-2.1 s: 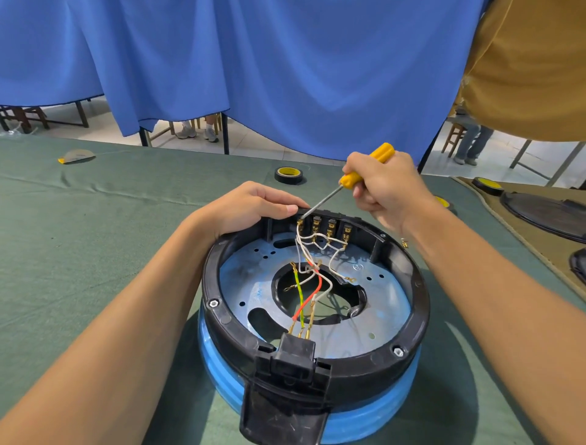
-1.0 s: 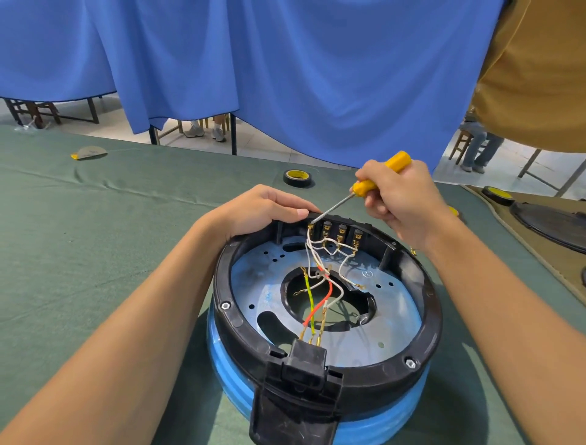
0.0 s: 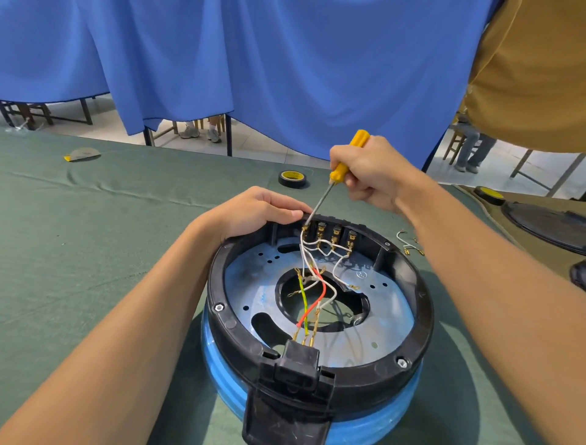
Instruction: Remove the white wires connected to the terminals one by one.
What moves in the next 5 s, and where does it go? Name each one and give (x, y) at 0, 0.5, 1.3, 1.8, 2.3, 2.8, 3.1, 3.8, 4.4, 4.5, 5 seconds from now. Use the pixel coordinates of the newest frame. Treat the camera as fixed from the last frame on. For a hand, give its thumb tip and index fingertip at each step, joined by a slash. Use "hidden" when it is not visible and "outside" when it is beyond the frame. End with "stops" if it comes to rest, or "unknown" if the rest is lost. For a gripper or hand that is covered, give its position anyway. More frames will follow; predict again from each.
yellow-handled screwdriver: (338, 174) (355, 212) (364, 208) (361, 198) (354, 202) (358, 197) (362, 197) (365, 189) (324, 224) (322, 226) (309, 215)
long white wire with brass connectors: (309, 261) (309, 261) (309, 261) (309, 261) (309, 261) (309, 261) (309, 261) (309, 261) (307, 271) (308, 273) (297, 243)
right hand: (333, 166)/(349, 168) (343, 197)/(346, 219) (363, 194)/(356, 212) (358, 190)/(362, 199) (350, 186)/(352, 213) (357, 187)/(369, 198) (360, 182)/(368, 199) (364, 174)/(365, 194) (295, 244)/(319, 247) (293, 249)/(318, 248) (298, 239)/(311, 239)

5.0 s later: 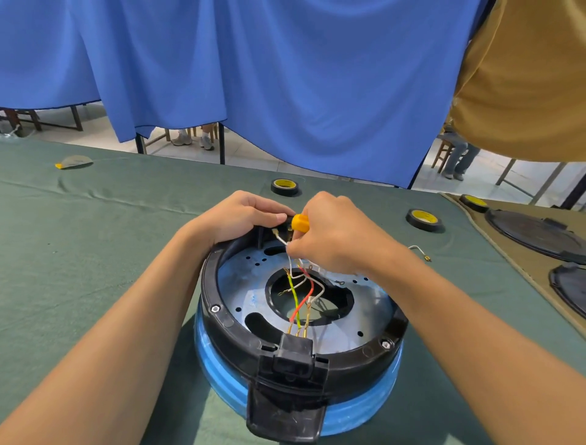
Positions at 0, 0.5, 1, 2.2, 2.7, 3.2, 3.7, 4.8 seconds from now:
yellow-handled screwdriver: (300, 223) (409, 211) (381, 231) (377, 198) (365, 212) (372, 210) (373, 221) (362, 234)
round black and blue appliance base: (304, 312) (300, 313) (296, 314) (288, 313) (299, 322) (311, 323) (276, 324) (280, 326)
long white wire with brass connectors: (288, 250) (389, 228) (371, 242) (383, 261) stops
left hand: (283, 218)/(298, 215) (283, 216)/(297, 216) (281, 218)/(295, 217) (280, 214)/(290, 218) (308, 199)/(307, 201) (326, 222)/(313, 234) (300, 222)/(305, 228) (302, 223)/(310, 224)
right hand: (290, 246)/(302, 246) (385, 229)/(398, 234) (374, 242)/(383, 244) (425, 137)/(369, 197) (362, 172)/(354, 205) (371, 171)/(364, 203) (363, 194)/(367, 218) (364, 217)/(356, 230)

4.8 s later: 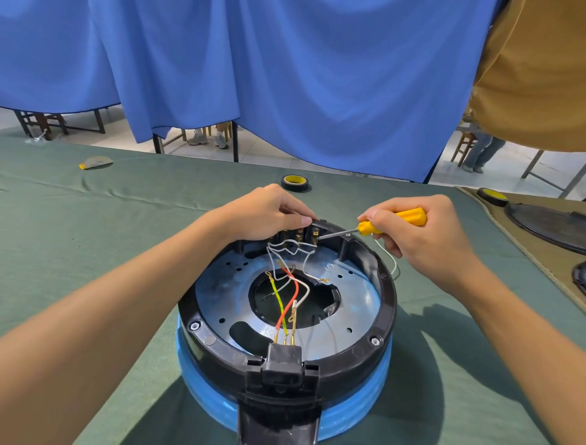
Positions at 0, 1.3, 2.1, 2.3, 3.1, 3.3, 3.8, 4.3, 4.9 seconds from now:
yellow-handled screwdriver: (368, 228) (360, 216) (348, 191) (353, 195) (364, 213) (364, 210) (343, 208) (355, 200) (346, 206)
left hand: (309, 218)/(318, 219) (307, 216)/(317, 217) (308, 219)/(316, 217) (308, 218)/(317, 218) (307, 219)/(316, 218) (307, 219)/(316, 218) (308, 218)/(316, 215) (307, 218)/(315, 217) (311, 217)/(303, 221)
right hand: (370, 211)/(362, 224) (356, 199)/(359, 220) (343, 181)/(351, 191) (349, 183)/(356, 197) (365, 197)/(358, 215) (364, 195)/(361, 213) (337, 198)/(346, 208) (356, 181)/(351, 201) (346, 186)/(345, 207)

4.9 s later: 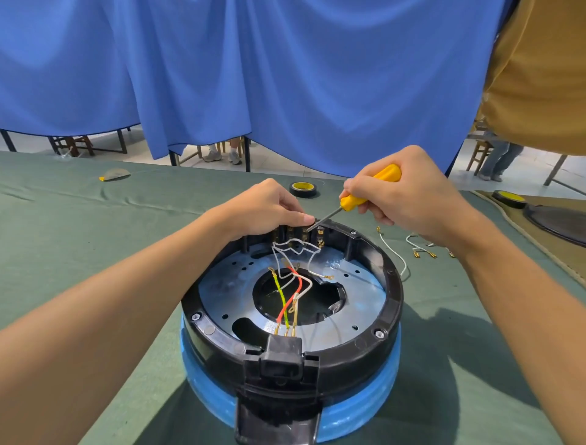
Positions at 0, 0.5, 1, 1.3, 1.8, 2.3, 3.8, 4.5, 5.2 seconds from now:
yellow-handled screwdriver: (349, 202) (339, 211) (346, 194) (348, 207) (350, 199) (347, 210) (339, 196) (346, 197) (326, 212)
right hand: (349, 182)/(348, 202) (331, 195)/(338, 215) (348, 177)/(357, 187) (344, 182)/(343, 209) (351, 185)/(363, 197) (344, 170)/(347, 206) (336, 151)/(360, 179) (346, 163)/(364, 191) (314, 164)/(349, 199)

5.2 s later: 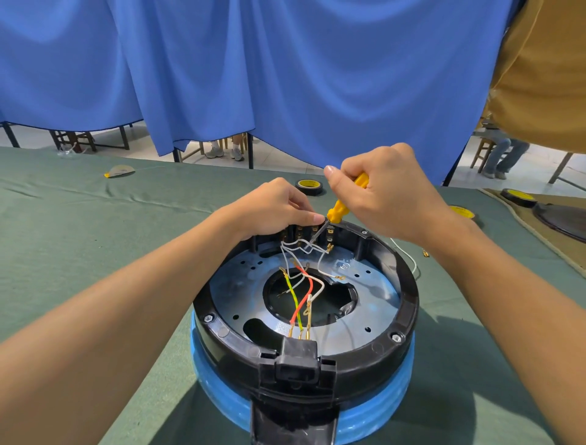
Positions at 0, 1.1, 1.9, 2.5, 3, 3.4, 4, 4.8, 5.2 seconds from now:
yellow-handled screwdriver: (338, 211) (348, 200) (348, 204) (353, 198) (354, 194) (349, 189) (354, 193) (358, 199) (354, 195)
left hand: (326, 217)/(317, 224) (327, 217)/(318, 222) (328, 217)/(319, 222) (326, 216)/(319, 222) (326, 218)/(318, 224) (328, 216)/(318, 223) (326, 217)/(318, 223) (326, 217)/(320, 222) (298, 204)/(306, 208)
right hand: (327, 162)/(363, 198) (341, 144)/(374, 184) (344, 153)/(371, 189) (352, 147)/(377, 183) (361, 154)/(379, 178) (341, 163)/(356, 171) (368, 175)/(384, 167) (370, 163)/(383, 173) (298, 184)/(309, 194)

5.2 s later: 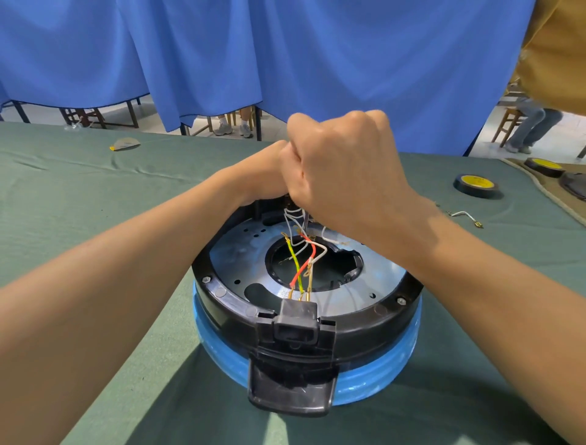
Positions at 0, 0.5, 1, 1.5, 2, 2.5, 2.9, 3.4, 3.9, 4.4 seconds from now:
yellow-handled screwdriver: (362, 157) (355, 148) (344, 159) (343, 155) (350, 162) (355, 167) (341, 168) (349, 173) (359, 170) (348, 171)
round black and blue appliance base: (308, 280) (312, 281) (311, 283) (311, 283) (310, 282) (311, 281) (314, 281) (319, 283) (319, 281) (312, 280)
left hand: (303, 171)/(310, 174) (327, 183)/(325, 189) (322, 174)/(302, 187) stops
right hand: (300, 142)/(312, 152) (368, 76)/(389, 104) (344, 99)/(369, 128) (332, 109)/(365, 128) (351, 134)/(374, 147) (369, 133)/(385, 154) (351, 136)/(367, 155) (366, 122)/(383, 157) (374, 128)/(391, 152) (359, 142)/(378, 152)

